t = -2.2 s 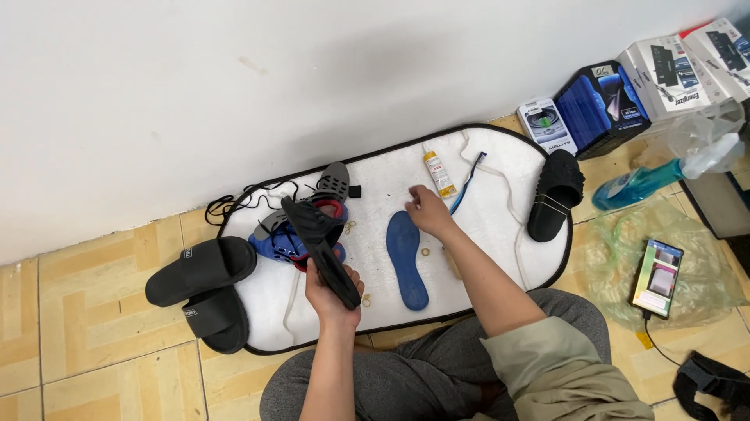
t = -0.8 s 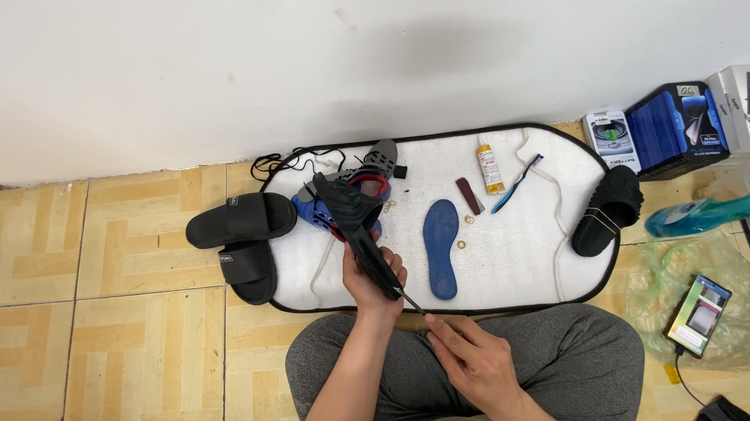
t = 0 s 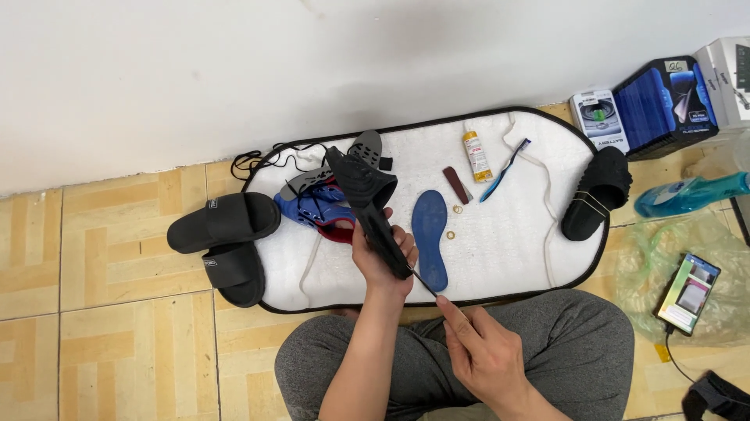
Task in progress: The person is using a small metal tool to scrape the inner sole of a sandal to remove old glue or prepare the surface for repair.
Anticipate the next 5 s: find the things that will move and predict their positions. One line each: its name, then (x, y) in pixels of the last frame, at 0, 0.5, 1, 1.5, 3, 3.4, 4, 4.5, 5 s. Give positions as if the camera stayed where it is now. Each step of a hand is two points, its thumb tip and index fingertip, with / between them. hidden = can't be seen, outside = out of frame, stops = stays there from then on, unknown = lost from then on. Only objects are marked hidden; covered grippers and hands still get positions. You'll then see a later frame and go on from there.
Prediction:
black slide sandal with ridged strap: (369, 210) (377, 212) (383, 211) (379, 212) (382, 215) (397, 217) (386, 212) (391, 215) (380, 213)
left hand: (358, 219)/(388, 210) (365, 222)/(397, 212) (370, 225)/(401, 210) (368, 226)/(398, 210) (370, 225)/(401, 213) (385, 230)/(418, 218) (371, 225)/(402, 211) (380, 226)/(412, 212) (368, 223)/(397, 207)
right hand: (450, 325)/(440, 296) (451, 331)/(441, 300) (448, 330)/(438, 296) (455, 343)/(445, 313) (450, 330)/(438, 307) (444, 307)/(432, 289) (452, 329)/(438, 312) (447, 323)/(433, 304) (447, 322)/(432, 301)

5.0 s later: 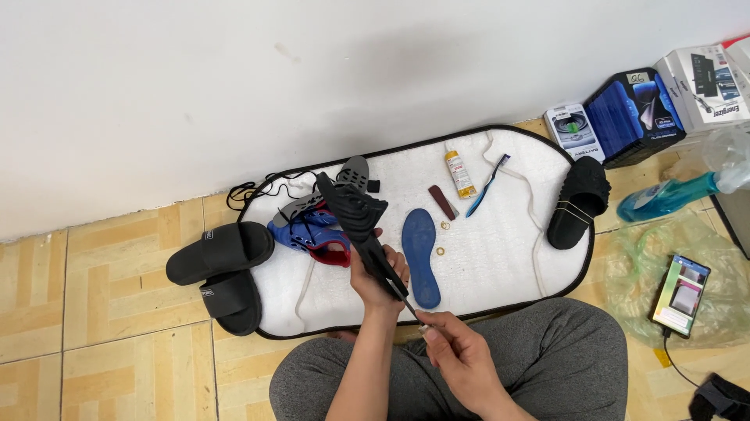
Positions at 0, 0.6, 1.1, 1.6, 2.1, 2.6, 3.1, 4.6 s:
left hand: (351, 244)/(378, 227) (356, 250)/(390, 267) (350, 246)/(379, 235) (351, 244)/(378, 230) (351, 245)/(380, 230) (350, 247)/(376, 233) (356, 247)/(382, 233) (346, 245)/(374, 241)

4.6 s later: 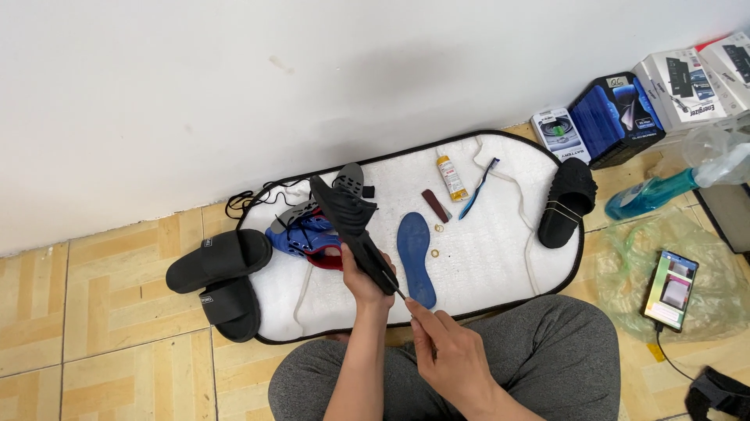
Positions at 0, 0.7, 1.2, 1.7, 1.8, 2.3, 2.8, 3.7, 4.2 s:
thin metal tool with wooden handle: (411, 308) (405, 287) (416, 306) (403, 287) (404, 292) (406, 291) (414, 317) (417, 319) (411, 311)
left hand: (341, 248)/(369, 243) (349, 249)/(375, 249) (348, 246)/(374, 242) (349, 250)/(373, 247) (347, 250)/(371, 236) (351, 248)/(377, 235) (349, 247)/(375, 232) (352, 245)/(379, 231) (357, 249)/(387, 234)
right hand: (419, 326)/(411, 302) (412, 307)/(406, 283) (427, 329)/(420, 303) (411, 307)/(405, 283) (413, 316)/(405, 288) (415, 310)/(407, 288) (418, 327)/(406, 314) (429, 328)/(413, 315) (418, 318)/(404, 305)

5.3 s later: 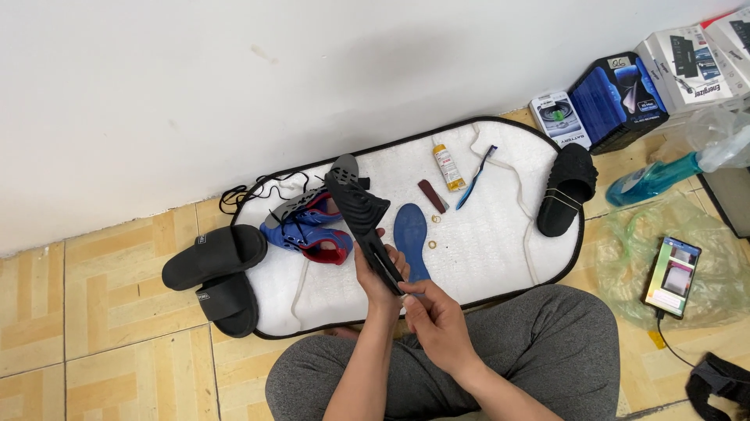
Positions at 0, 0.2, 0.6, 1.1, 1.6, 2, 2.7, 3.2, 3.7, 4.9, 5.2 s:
black slide sandal with ridged strap: (366, 229) (362, 232) (363, 232) (366, 232) (363, 240) (363, 236) (373, 240) (367, 240) (370, 238) (377, 243) (379, 243)
thin metal tool with wooden handle: (403, 294) (403, 303) (413, 317) (399, 299) (400, 308) (411, 322) (414, 316) (413, 318) (415, 321) (407, 304) (411, 314)
left hand: (353, 244)/(382, 228) (351, 244)/(379, 227) (352, 243)/(383, 227) (354, 248)/(382, 232) (350, 255)/(378, 239) (348, 250)/(377, 237) (361, 250)/(388, 240) (354, 250)/(380, 238) (356, 250)/(384, 239) (363, 255)/(391, 243) (365, 252)/(392, 243)
right hand: (407, 304)/(397, 293) (409, 311)/(398, 300) (419, 326)/(408, 312) (403, 313)/(394, 297) (407, 317)/(395, 303) (421, 333)/(408, 317) (423, 323)/(410, 308) (421, 325)/(409, 313) (423, 329)/(411, 316) (413, 313)/(403, 301) (420, 321)/(409, 310)

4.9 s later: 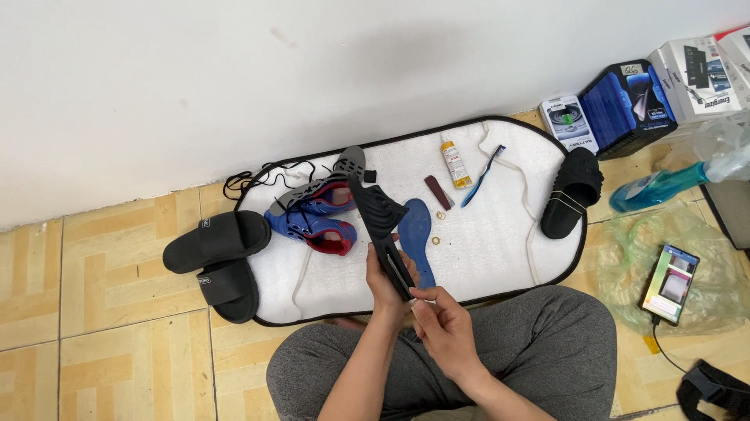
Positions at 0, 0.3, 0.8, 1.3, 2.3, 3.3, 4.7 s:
thin metal tool with wooden handle: (412, 297) (416, 307) (424, 310) (409, 294) (417, 314) (420, 290) (425, 277)
left hand: (369, 245)/(397, 235) (370, 243)/(398, 235) (379, 247)/(406, 240) (368, 245)/(397, 235) (356, 240)/(385, 232) (363, 242)/(376, 238) (368, 241)/(386, 240)
right hand: (418, 305)/(409, 294) (425, 314)/(414, 302) (431, 320)/(421, 306) (412, 302)/(404, 292) (425, 326)/(415, 312) (429, 311)/(422, 289) (428, 297)/(428, 276)

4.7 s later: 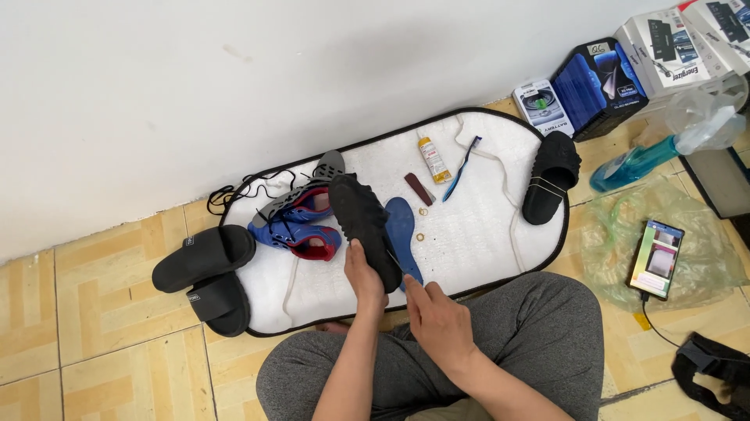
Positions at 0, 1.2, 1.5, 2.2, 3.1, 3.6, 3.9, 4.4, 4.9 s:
black slide sandal with ridged strap: (364, 232) (367, 235) (358, 234) (337, 232) (327, 235) stops
thin metal tool with wooden handle: (405, 276) (417, 286) (418, 289) (479, 223) stops
blue and white toothbrush: (462, 168) (462, 168) (462, 168) (460, 171) (393, 259) (397, 274) (404, 273) (448, 237) (451, 214)
left hand: (352, 244)/(371, 241) (354, 247)/(372, 242) (345, 246)/(360, 241) (321, 241)/(347, 248) (319, 254)/(336, 239) (316, 253)/(331, 243) (314, 252)/(325, 236) (307, 241)/(328, 238) (309, 240)/(332, 245)
right hand: (412, 295)/(410, 275) (422, 308)/(420, 288) (422, 310)/(420, 291) (455, 187)/(469, 187) (427, 286)/(421, 277) (427, 298)/(420, 287) (436, 297)/(428, 287) (469, 256)/(469, 253) (396, 269)/(413, 245)

